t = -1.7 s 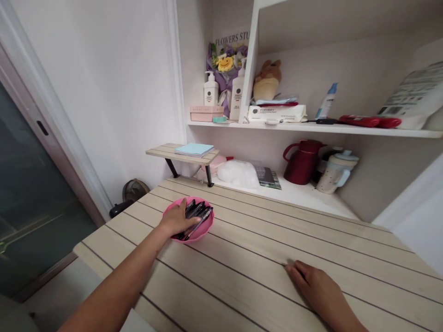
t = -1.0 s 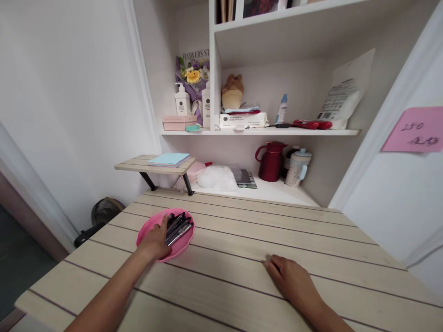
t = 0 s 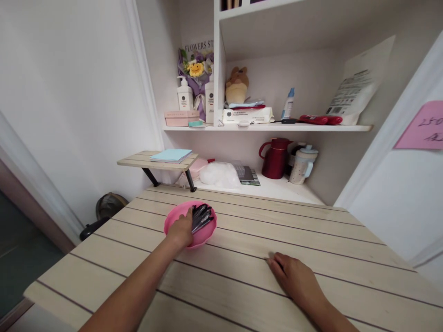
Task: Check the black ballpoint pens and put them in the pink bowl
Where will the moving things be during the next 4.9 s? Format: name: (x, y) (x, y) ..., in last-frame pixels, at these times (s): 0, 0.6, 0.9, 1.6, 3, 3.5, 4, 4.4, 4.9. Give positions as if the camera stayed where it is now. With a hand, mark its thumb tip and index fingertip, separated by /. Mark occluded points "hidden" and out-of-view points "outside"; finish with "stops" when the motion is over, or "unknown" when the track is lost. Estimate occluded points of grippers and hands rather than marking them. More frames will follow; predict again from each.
pink bowl: (190, 224) (203, 213) stops
bunch of black pens: (199, 219) (209, 208) (210, 209) (213, 208) stops
black ballpoint pen: hidden hidden hidden hidden hidden hidden hidden (210, 199) (280, 235)
left hand: (190, 237)/(191, 208) (206, 225)/(201, 200) (211, 226)/(201, 200) (247, 208)/(248, 214) unknown
right hand: (271, 260)/(278, 274) (271, 259)/(277, 272) (273, 259)/(277, 272) (272, 223)/(279, 232) (338, 197)/(320, 216) (321, 198)/(311, 218) (272, 221)/(278, 228) (270, 220)/(275, 228) (286, 206)/(279, 213)

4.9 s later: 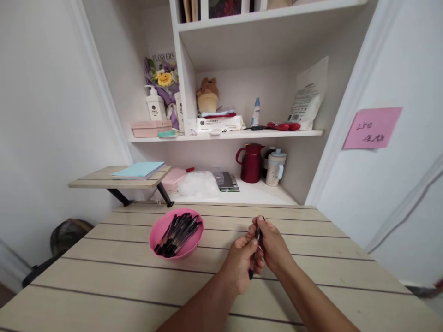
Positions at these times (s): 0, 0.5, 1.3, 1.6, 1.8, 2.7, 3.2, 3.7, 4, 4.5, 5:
black ballpoint pen: (255, 252) (254, 259) (248, 256) (248, 256) (248, 258) (247, 260) (247, 259) (247, 259) (247, 259) (248, 260) (244, 248)
pen cap: (259, 231) (259, 236) (260, 232) (259, 227) (258, 229) (258, 229) (259, 230) (259, 230) (258, 229) (265, 227) (254, 243)
left hand: (260, 242)/(259, 244) (257, 251)/(261, 250) (252, 248)/(248, 243) (253, 249)/(248, 245) (253, 248)/(248, 245) (251, 244)/(248, 248) (251, 243)/(249, 248) (250, 242)/(249, 247) (250, 242)/(250, 247) (250, 242)/(252, 247) (240, 235)/(240, 236)
right hand: (258, 218)/(253, 226) (260, 219)/(258, 226) (255, 220)/(256, 230) (249, 224)/(254, 234) (246, 227)/(252, 234) (248, 227)/(253, 234) (247, 228)/(253, 235) (247, 228)/(251, 234) (248, 227)/(248, 233) (254, 224)/(253, 226) (245, 247)/(249, 248)

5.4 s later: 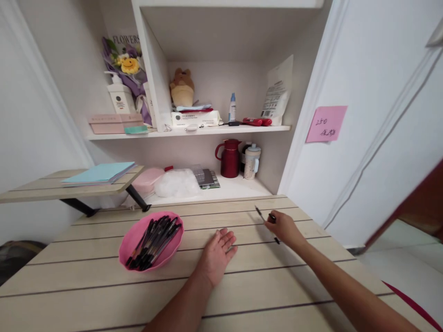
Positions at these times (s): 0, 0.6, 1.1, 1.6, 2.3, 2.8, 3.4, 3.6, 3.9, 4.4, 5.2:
black ballpoint pen: (267, 225) (283, 218) (287, 222) stops
pen cap: (272, 219) (287, 214) (291, 210) (288, 208) (287, 210) (282, 210) (291, 216) stops
right hand: (269, 225)/(270, 226) (287, 219)/(287, 220) (287, 213)/(290, 217) (284, 212)/(287, 214) (287, 213)/(289, 214) (283, 204)/(284, 206) (297, 221)/(297, 221) (292, 217)/(293, 218) (292, 215)/(294, 218) (299, 226)/(297, 228) (295, 220)/(298, 225)

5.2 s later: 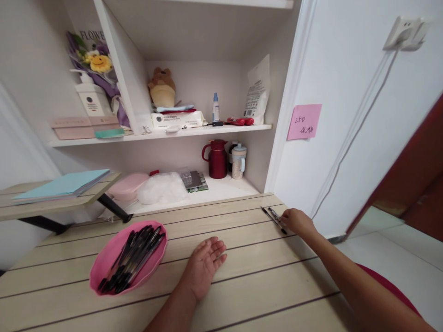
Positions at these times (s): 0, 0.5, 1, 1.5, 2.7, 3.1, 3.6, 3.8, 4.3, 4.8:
black ballpoint pen: hidden hidden hidden hidden (222, 290) (234, 303) (233, 313) (228, 304) stops
pen cap: hidden hidden hidden hidden (225, 267) (236, 274) (258, 261) (247, 259) (248, 262) (252, 259)
left hand: (211, 243)/(215, 240) (211, 244)/(215, 240) (211, 244)/(214, 240) (150, 244)/(151, 230) (227, 295)/(226, 292) (241, 292)/(241, 293) (240, 299)/(243, 282) (236, 293)/(238, 279) (236, 291)/(239, 287) (236, 292)/(238, 286)
right hand: (281, 219)/(284, 223) (277, 216)/(280, 221) (284, 214)/(286, 220) (295, 258)/(301, 271) (228, 258)/(220, 254) (236, 254)/(231, 261) (252, 246)/(251, 248) (234, 257)/(238, 268) (232, 261)/(234, 267) (234, 261)/(237, 270)

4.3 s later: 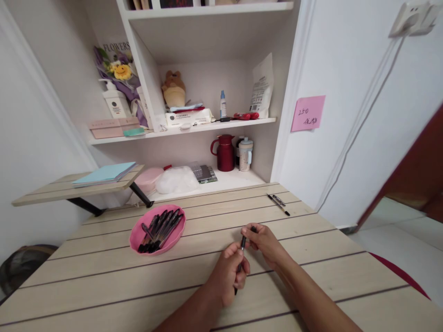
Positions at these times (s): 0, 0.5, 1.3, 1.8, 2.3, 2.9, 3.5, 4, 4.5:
black ballpoint pen: (240, 261) (237, 262) (235, 264) (232, 253) (232, 251) (256, 219) (269, 206) stops
pen cap: (254, 230) (257, 228) (263, 225) (256, 229) (247, 253) (265, 220) hidden hidden (271, 195)
left hand: (245, 248)/(247, 249) (245, 249)/(246, 248) (245, 251)/(247, 247) (240, 247)/(239, 241) (233, 242)/(228, 237) (231, 241)/(232, 235) (232, 242)/(234, 238) stops
right hand: (241, 228)/(243, 235) (243, 229)/(245, 237) (249, 223)/(250, 226) (243, 231)/(245, 233) (240, 259)/(239, 264) (262, 224)/(264, 229) (276, 211)/(273, 208) (272, 210)/(273, 208) (270, 200)/(270, 202)

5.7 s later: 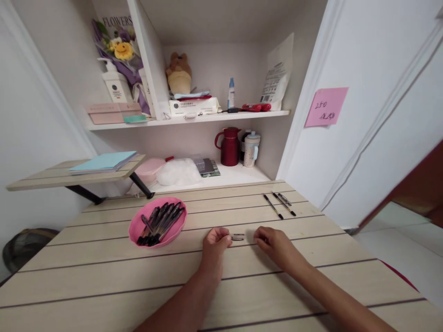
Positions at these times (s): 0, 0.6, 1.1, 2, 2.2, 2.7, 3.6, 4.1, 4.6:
pen cap: (237, 237) (262, 209) (272, 199) (274, 199) (274, 199) (273, 200) (276, 202) stops
left hand: (232, 238)/(228, 234) (233, 237)/(230, 232) (234, 240)/(234, 237) (235, 240)/(235, 237) (235, 240)/(236, 237) (235, 240)/(236, 237) (174, 220)/(174, 212) (157, 223)/(158, 222) (167, 220)/(165, 208)
right hand: (258, 241)/(255, 243) (269, 215)/(271, 220) (276, 201)/(279, 204) (285, 207)/(281, 207) (283, 207)/(281, 206) (282, 204)/(281, 204) (250, 258)/(253, 262) (247, 255)/(250, 260) (239, 246)/(244, 257)

